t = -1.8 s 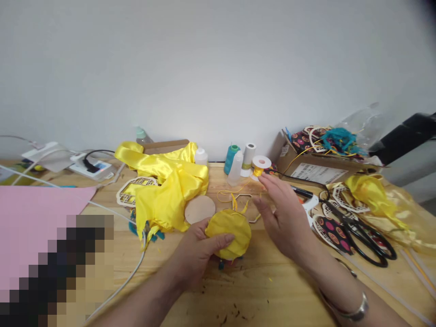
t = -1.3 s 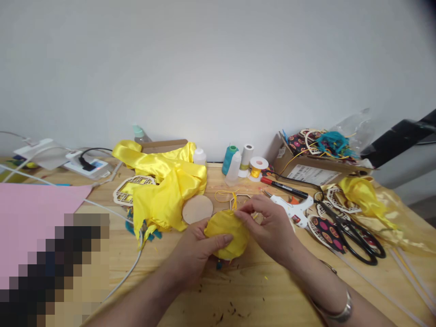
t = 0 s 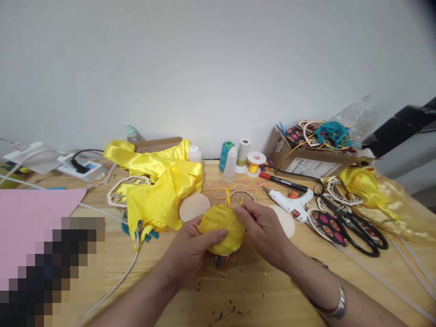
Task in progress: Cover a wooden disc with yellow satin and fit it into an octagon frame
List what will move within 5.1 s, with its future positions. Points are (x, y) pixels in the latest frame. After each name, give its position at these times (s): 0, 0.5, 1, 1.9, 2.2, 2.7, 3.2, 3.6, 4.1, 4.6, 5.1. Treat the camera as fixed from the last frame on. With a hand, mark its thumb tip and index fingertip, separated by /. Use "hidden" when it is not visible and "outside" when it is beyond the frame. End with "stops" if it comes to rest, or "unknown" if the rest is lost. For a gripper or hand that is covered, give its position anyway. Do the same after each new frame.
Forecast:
wooden disc with round yellow satin piece: (223, 231) (232, 251) (238, 268) (238, 263) (238, 263) (239, 259) (243, 245) (240, 234) (238, 240) (238, 235) (236, 230)
left hand: (228, 230)/(230, 222) (239, 254)/(241, 245) (244, 274)/(249, 266) (239, 266)/(251, 249) (232, 236)/(231, 234) (223, 220)/(220, 228) (212, 206)/(213, 218) (224, 222)/(223, 212) (226, 237)/(225, 216) (234, 235)/(231, 219) (235, 239)/(234, 221)
right hand: (236, 207)/(243, 226) (226, 235)/(227, 215) (231, 245)/(240, 251) (235, 240)/(247, 245) (234, 241)/(247, 246) (236, 236)/(250, 241) (242, 221)/(252, 228) (239, 214)/(246, 221) (236, 220)/(245, 228) (237, 216)/(245, 223) (237, 211)/(246, 219)

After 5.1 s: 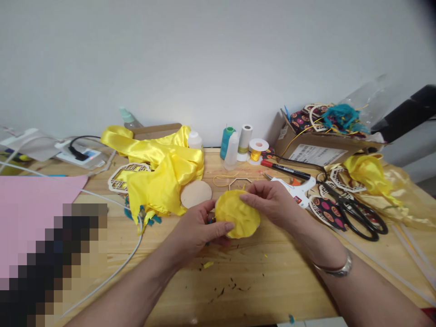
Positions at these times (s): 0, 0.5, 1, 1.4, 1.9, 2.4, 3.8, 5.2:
wooden disc with round yellow satin piece: (237, 214) (231, 206) (231, 190) (220, 198) (216, 206) (232, 229) (230, 222) (240, 237)
left hand: (236, 223)/(234, 206) (221, 204)/(217, 191) (190, 184)/(182, 171) (217, 196)/(222, 188) (213, 194)/(218, 190) (235, 213)/(239, 208) (230, 209)/(236, 203) (217, 206)/(212, 191)
right hand: (238, 196)/(246, 204) (239, 195)/(244, 202) (241, 193)/(239, 197) (229, 200)/(234, 207) (224, 210)/(230, 214) (225, 209)/(232, 208) (240, 185)/(238, 211) (234, 217)/(245, 224)

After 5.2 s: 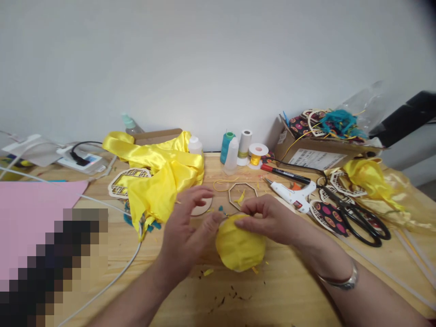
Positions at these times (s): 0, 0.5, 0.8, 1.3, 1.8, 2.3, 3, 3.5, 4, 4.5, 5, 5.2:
wooden disc with round yellow satin piece: (240, 243) (247, 264) (246, 264) (235, 223) (238, 225) (226, 209) (227, 210) (228, 212) (228, 211) (228, 213) (234, 218) (234, 218)
left hand: (218, 211)/(213, 196) (238, 252)/(244, 215) (239, 249)/(241, 211) (227, 217)/(220, 194) (230, 219)/(223, 198) (220, 205)/(212, 191) (219, 206)/(214, 194) (220, 208)/(217, 196) (221, 208)/(217, 196) (222, 208)/(218, 198) (226, 213)/(223, 201) (227, 213)/(222, 198)
right hand: (235, 223)/(245, 230) (238, 245)/(252, 248) (237, 244)/(252, 245) (238, 199)/(238, 210) (248, 183)/(246, 196) (237, 205)/(230, 206) (233, 230)/(229, 188) (231, 233)/(228, 191) (229, 234)/(229, 191) (237, 220)/(235, 183) (239, 201)/(243, 206) (239, 201)/(243, 205)

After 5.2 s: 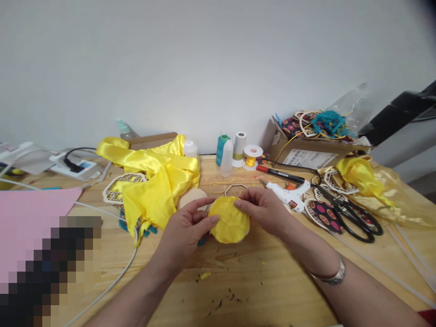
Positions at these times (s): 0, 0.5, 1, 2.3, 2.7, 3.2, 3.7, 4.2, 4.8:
wooden disc with round yellow satin piece: (229, 220) (229, 226) (229, 226) (228, 231) (227, 231) (222, 223) (220, 219) (217, 219) (221, 229)
left hand: (222, 215)/(217, 201) (223, 221)/(220, 207) (218, 210)/(216, 203) (225, 227)/(231, 216) (226, 232)/(230, 218) (219, 225)/(223, 210) (219, 219)/(219, 206) (216, 218)/(218, 205) (220, 228)/(224, 211)
right hand: (233, 202)/(238, 207) (232, 208)/(236, 212) (232, 209)/(236, 213) (230, 212)/(235, 217) (228, 212)/(234, 216) (236, 191)/(234, 214) (245, 190)/(242, 193) (240, 225)/(229, 221) (219, 211)/(217, 215)

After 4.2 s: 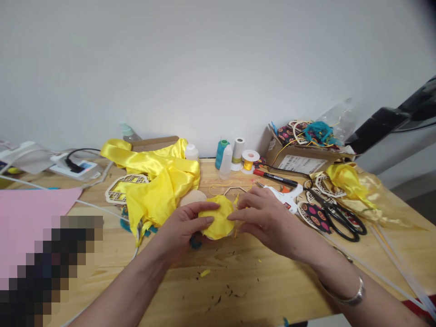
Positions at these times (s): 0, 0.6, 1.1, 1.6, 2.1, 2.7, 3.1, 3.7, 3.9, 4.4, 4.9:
wooden disc with round yellow satin piece: (217, 218) (222, 228) (220, 221) (215, 212) (214, 215) (206, 218) (215, 211) stops
translucent plastic glue bottle: (226, 162) (226, 162) (226, 162) (226, 162) (226, 162) (226, 162) (226, 162) (232, 159) (258, 156) (256, 201) (258, 207)
left hand: (217, 217)/(218, 206) (220, 227)/(224, 211) (217, 221)/(219, 209) (213, 212)/(212, 200) (217, 214)/(217, 203) (217, 218)/(216, 210) (214, 212)/(215, 200) stops
right hand: (239, 223)/(229, 220) (220, 211)/(217, 215) (235, 160)/(233, 165) (238, 205)/(241, 206) (228, 208)/(220, 211) (203, 224)/(195, 207) (230, 166)/(233, 159) (228, 159)/(234, 162) (248, 159)/(248, 155) (248, 198)/(233, 177) (275, 225)/(247, 169)

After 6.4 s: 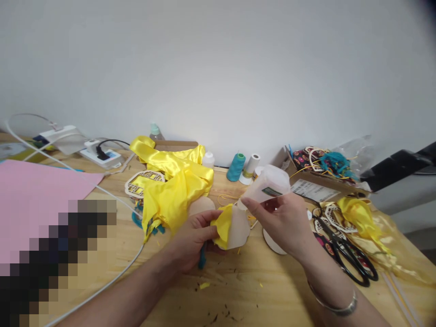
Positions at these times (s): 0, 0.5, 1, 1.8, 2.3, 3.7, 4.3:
translucent plastic glue bottle: (266, 188) (257, 190) (263, 190) (270, 204) (262, 211) (262, 213) (261, 214)
right hand: (244, 199)/(254, 201) (240, 199)/(250, 200) (245, 202)/(254, 203) (249, 217)/(259, 222) (242, 227)/(250, 226) (240, 230)/(246, 231) (239, 232)/(245, 230)

